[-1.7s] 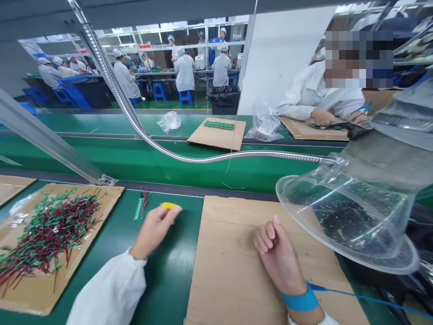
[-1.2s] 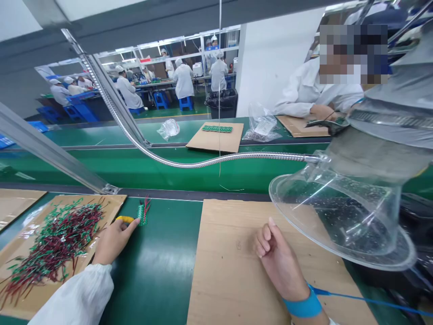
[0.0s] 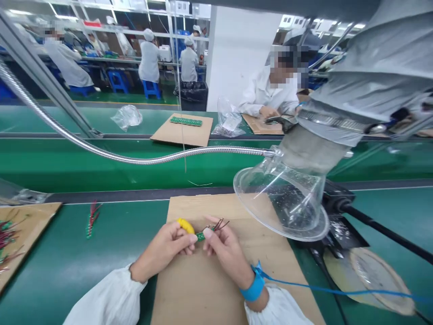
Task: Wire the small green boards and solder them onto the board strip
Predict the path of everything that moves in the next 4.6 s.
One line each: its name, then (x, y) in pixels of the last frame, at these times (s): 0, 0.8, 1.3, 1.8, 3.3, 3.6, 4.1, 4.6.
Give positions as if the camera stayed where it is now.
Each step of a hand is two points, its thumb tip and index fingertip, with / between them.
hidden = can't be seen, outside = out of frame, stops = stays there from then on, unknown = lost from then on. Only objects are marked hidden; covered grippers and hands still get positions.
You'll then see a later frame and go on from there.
left hand: (198, 236)/(190, 241) (197, 233)/(197, 246) (199, 233)/(196, 249) (199, 232)/(196, 247) stops
right hand: (204, 228)/(201, 219) (199, 234)/(199, 232) (198, 233)/(198, 235) (197, 231)/(196, 232) (198, 234)/(198, 231) (197, 236)/(197, 234) (196, 232)/(194, 232) (198, 231)/(200, 237)

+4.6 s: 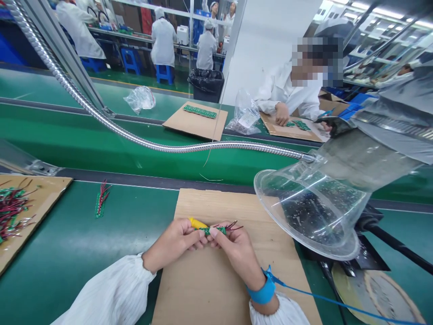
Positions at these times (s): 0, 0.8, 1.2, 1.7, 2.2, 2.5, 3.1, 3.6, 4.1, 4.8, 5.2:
right hand: (210, 227)/(209, 231) (206, 227)/(204, 230) (212, 226)/(207, 224) (209, 226)/(206, 226) (208, 227)/(203, 225) (208, 227)/(205, 226) (206, 229)/(202, 228) (207, 231)/(202, 227) (209, 231)/(202, 221) (209, 234)/(200, 218) (209, 236)/(202, 218)

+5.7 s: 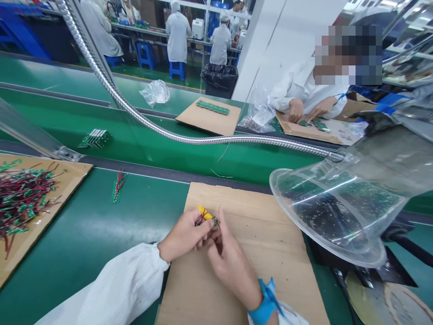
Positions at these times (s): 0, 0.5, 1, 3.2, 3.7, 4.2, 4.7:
narrow green board strip with red and black wires: (210, 219) (199, 209) (193, 215) hidden hidden hidden hidden
stack of green circuit boards: (95, 139) (95, 139) (95, 139) (95, 139) (95, 139) (189, 153) (203, 151)
left hand: (216, 220)/(206, 227) (206, 210)/(202, 215) (208, 210)/(199, 218) (61, 184)/(51, 195) (205, 225)/(196, 228) (194, 142)/(171, 142) (205, 153)/(193, 144)
right hand: (211, 240)/(221, 206) (209, 226)/(204, 226) (211, 226)/(209, 231) (202, 234)/(201, 241) (204, 231)/(198, 236) (203, 232)/(203, 234) (204, 232)/(203, 232)

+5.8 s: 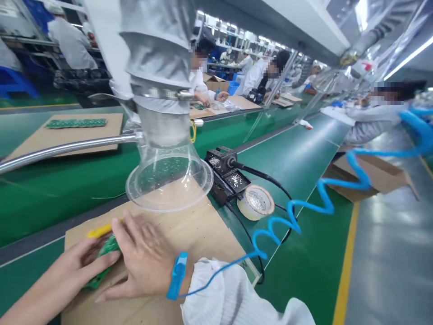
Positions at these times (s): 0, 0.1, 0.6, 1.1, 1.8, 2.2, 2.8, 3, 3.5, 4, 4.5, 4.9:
stack of green circuit boards: (105, 259) (128, 256) (171, 226) (181, 233) (183, 239) (183, 240) (184, 237) (189, 235) (188, 237) (182, 227) (183, 231) (182, 232)
left hand: (123, 247)/(128, 231) (136, 243)/(142, 226) (142, 218)/(149, 206) (146, 240)/(156, 219) (156, 246)/(156, 238) (154, 250)/(160, 221) (147, 234)/(163, 221) (156, 238)/(164, 224) (165, 251)/(167, 241) (158, 238)/(164, 232) (160, 241)/(158, 244) (161, 240)/(155, 246)
right hand: (104, 286)/(116, 218) (127, 264)/(124, 219) (176, 229)/(163, 219) (180, 233)/(166, 230) (186, 243)/(171, 239) (190, 242)/(174, 236) (193, 237)/(174, 234) (194, 241)/(179, 238) (193, 252)/(186, 242) (185, 247)/(176, 230) (199, 247)/(180, 236) (190, 272)/(179, 267)

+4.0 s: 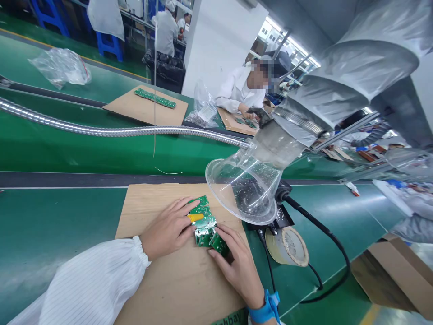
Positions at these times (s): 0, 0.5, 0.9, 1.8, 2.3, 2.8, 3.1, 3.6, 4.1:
stack of green circuit boards: (206, 226) (205, 229) (205, 230) (205, 233) (205, 237) (207, 237) stops
left hand: (195, 226)/(198, 222) (196, 230)/(190, 230) (197, 230)/(187, 231) (201, 224)/(196, 222) (204, 212)/(206, 217) (209, 214)/(211, 213) (211, 217)/(215, 210) (212, 220)/(211, 211) (207, 210)/(212, 201)
right hand: (214, 248)/(213, 228) (227, 255)/(217, 236) (217, 275)/(212, 264) (209, 268)/(226, 231) (207, 266)/(219, 233) (209, 262)/(220, 232) (212, 261)/(219, 235) (210, 262)/(216, 235) (218, 258)/(224, 233)

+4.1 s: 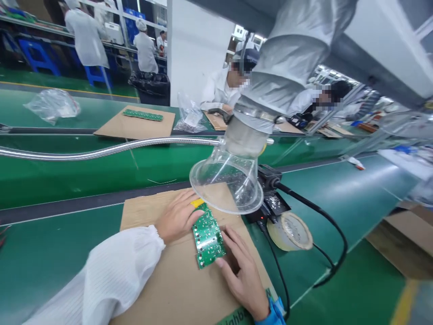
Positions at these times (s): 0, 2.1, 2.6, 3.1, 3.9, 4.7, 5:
stack of green circuit boards: (207, 235) (206, 213) stops
black soldering iron: (288, 190) (267, 246) (262, 245) (261, 242) (257, 231) (264, 259) (262, 260)
thin silver solder wire: (137, 168) hidden hidden (145, 225) (159, 217) (189, 214) (187, 212)
large brown cardboard sheet: (191, 257) (191, 257) (191, 257) (187, 249) (187, 241) stops
right hand: (221, 256)/(222, 231) (270, 241)/(270, 239) (261, 239)/(259, 237) (259, 239)/(258, 236) (255, 225)/(252, 222) (259, 250)/(257, 250) (256, 251)/(254, 250)

